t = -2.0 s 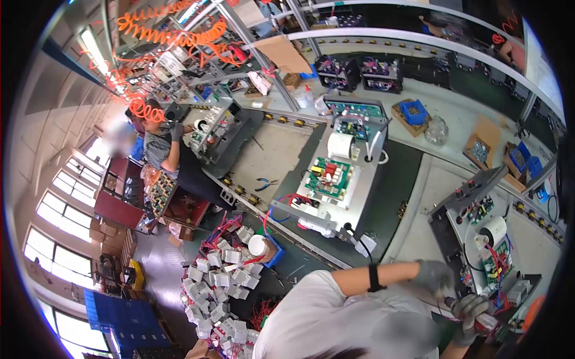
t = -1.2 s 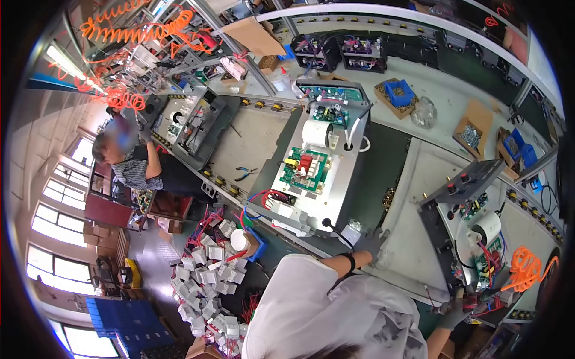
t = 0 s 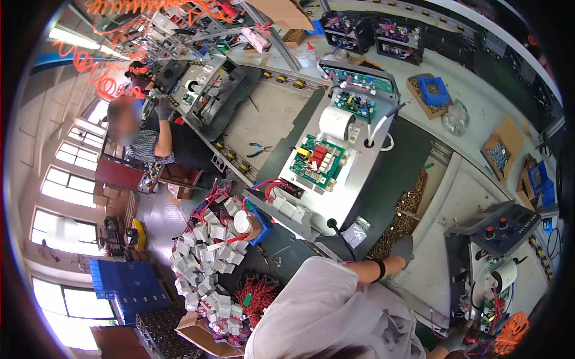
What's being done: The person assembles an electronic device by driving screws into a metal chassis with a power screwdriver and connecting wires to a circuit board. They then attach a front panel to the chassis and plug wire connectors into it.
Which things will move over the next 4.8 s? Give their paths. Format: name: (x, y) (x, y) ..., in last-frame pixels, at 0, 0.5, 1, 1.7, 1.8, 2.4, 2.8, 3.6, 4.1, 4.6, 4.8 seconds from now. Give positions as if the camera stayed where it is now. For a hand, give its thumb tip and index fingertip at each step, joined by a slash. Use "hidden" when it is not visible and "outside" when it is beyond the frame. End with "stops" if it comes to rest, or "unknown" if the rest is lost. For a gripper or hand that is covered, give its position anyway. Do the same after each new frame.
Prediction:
red pneumatic screwdriver: (474, 341) (474, 340) (472, 336) outside outside hidden hidden hidden hidden hidden hidden
off-white work pallet: (449, 247) (457, 259) stops
left hand: (410, 252)/(406, 238) (389, 240)/(395, 229) (382, 241)/(388, 232) (388, 230)/(389, 229) (394, 232)/(395, 230) (456, 319)/(459, 319) (465, 334)/(460, 333) (471, 332)/(465, 335) (485, 326)/(479, 330) (494, 309)/(489, 309) (498, 312)/(501, 306)
right hand: (472, 322)/(476, 327) (474, 323)/(477, 325) (473, 323)/(478, 325) outside outside unknown

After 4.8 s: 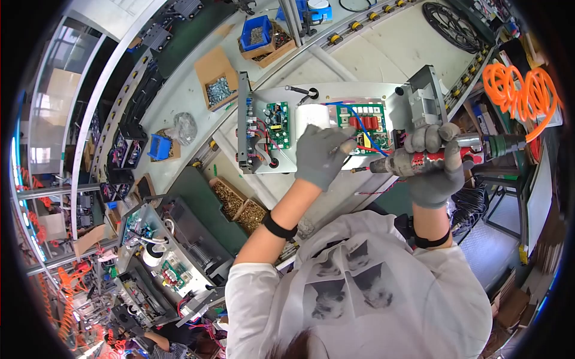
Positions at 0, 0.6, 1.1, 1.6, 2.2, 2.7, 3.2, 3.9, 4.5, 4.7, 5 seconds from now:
red pneumatic screwdriver: (436, 157) (431, 134) (421, 118) (414, 113) (413, 111) (410, 103) (388, 103) (369, 95) (422, 116) (451, 135) (463, 147)
left hand: (349, 142)/(346, 133) (338, 132)/(340, 125) (334, 134)/(343, 121) (338, 129)/(338, 123) (334, 133)/(340, 122) (336, 135)/(338, 123) (333, 129)/(337, 123) (331, 135)/(333, 127) (329, 166)/(329, 143) (339, 170)/(332, 150) (355, 167)/(341, 142)
right hand: (456, 149)/(442, 134) (438, 124)/(429, 109) (410, 109)/(411, 98) (420, 103)/(416, 89) (419, 94)/(414, 83) (408, 79)/(402, 74) (354, 100)/(359, 86) (334, 101)/(343, 92) (411, 102)/(415, 86) (465, 121)/(460, 102) (477, 133)/(471, 116)

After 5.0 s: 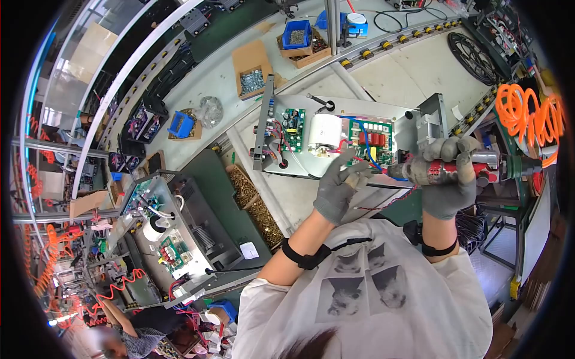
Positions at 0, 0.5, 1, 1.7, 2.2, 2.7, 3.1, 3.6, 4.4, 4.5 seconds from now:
red pneumatic screwdriver: (449, 170) (447, 173) (447, 159) (424, 128) (415, 125) (398, 115) (392, 119) (380, 107) (504, 212) (502, 210)
left hand: (357, 175)/(349, 152) (352, 177)/(349, 154) (352, 141)/(356, 121) (347, 139)/(354, 134) (343, 132)/(352, 130) (341, 129)/(349, 127) (341, 130)/(348, 127) (341, 133)/(346, 128) (351, 155)/(357, 145) (347, 168)/(350, 154)
right hand: (463, 159)/(460, 145) (457, 164)/(451, 150) (463, 144)/(453, 136) (424, 107)/(423, 102) (399, 107)/(404, 104) (365, 108)/(373, 100) (362, 107)/(369, 103) (349, 102)/(356, 101) (509, 199)/(510, 187) (497, 198)/(499, 190)

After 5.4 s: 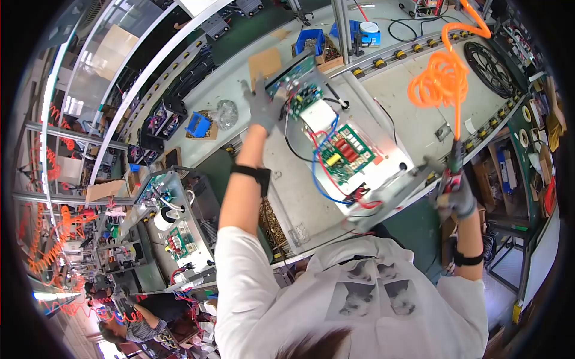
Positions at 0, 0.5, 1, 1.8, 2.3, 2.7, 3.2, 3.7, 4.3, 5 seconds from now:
red pneumatic screwdriver: (451, 178) (429, 185) (397, 171) (384, 163) stops
metal chassis with circuit boards: (337, 144) (324, 136) (311, 143) (308, 147) stops
black and white cable bundle: (336, 95) (336, 95) (336, 95) (341, 126) (344, 131) (340, 131) (330, 136) (330, 133) (333, 133) (332, 126)
left hand: (279, 90)/(256, 77) (330, 217)/(327, 207) (277, 200)/(271, 207) (349, 147)/(338, 139) (347, 145)/(340, 141) (343, 145)/(340, 133) (345, 147)/(341, 134) (349, 145)/(342, 132) (345, 147)/(337, 138) (348, 143)/(338, 132)
right hand: (441, 205)/(431, 163) (420, 192)/(415, 160) (392, 161)/(395, 164) (345, 131)/(342, 119) (353, 135)/(352, 126) (361, 157)/(363, 149) (360, 158)/(357, 147) (357, 161)/(351, 148) (355, 163)/(356, 153) (357, 156)/(354, 150)

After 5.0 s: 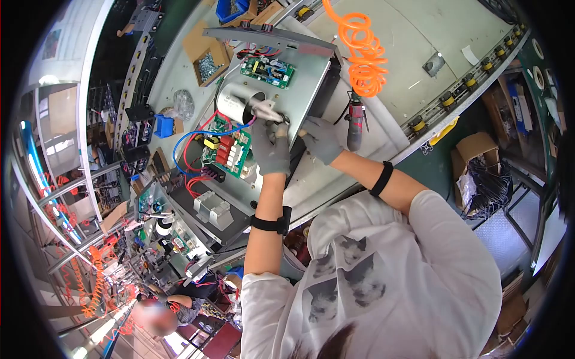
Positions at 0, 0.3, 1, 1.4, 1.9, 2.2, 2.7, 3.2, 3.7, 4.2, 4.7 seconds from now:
black and white cable bundle: (261, 108) (264, 98) (262, 104) (260, 102) (275, 92) (282, 100) (297, 83) (323, 83) (316, 82) (310, 76) (310, 78)
left hand: (283, 124)/(269, 114) (282, 122)/(273, 119) (284, 123)/(275, 118) (286, 125)/(277, 123) (290, 123)/(278, 116) (290, 123)/(277, 119) (280, 131)/(269, 122) (282, 132)/(271, 123) (279, 131)/(276, 123) (277, 131)/(279, 123) (279, 128)/(282, 120)
right hand: (305, 132)/(298, 126) (299, 136)/(300, 128) (297, 127)/(291, 115) (307, 123)/(297, 115) (293, 123)/(285, 105) (312, 130)/(309, 118) (284, 126)/(291, 112) (287, 129)/(289, 119) (286, 128)/(284, 120) (286, 117)/(289, 108) (292, 115)/(286, 112)

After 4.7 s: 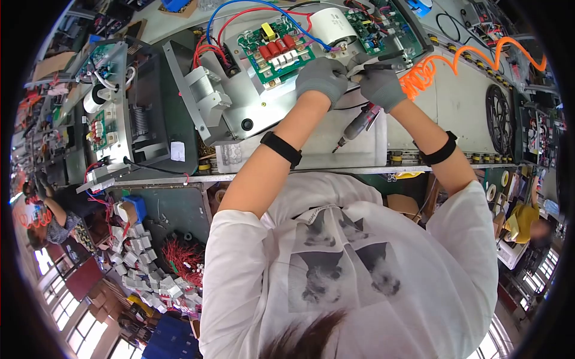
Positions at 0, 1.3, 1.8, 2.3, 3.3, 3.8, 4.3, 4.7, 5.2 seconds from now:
black and white cable bundle: (367, 66) (349, 59) (351, 59) (349, 67) (338, 68) (337, 71) (335, 68) stops
left hand: (338, 75)/(341, 72) (355, 70)/(344, 68) (357, 77)/(340, 69) (341, 83)/(337, 66) (350, 75)/(345, 72) (353, 79)/(344, 72) (349, 81)/(344, 73) stops
right hand: (358, 76)/(354, 70) (345, 67)/(348, 58) (358, 73)/(359, 71) (364, 76)/(363, 68) (353, 80)/(350, 83) (348, 84)/(345, 88) stops

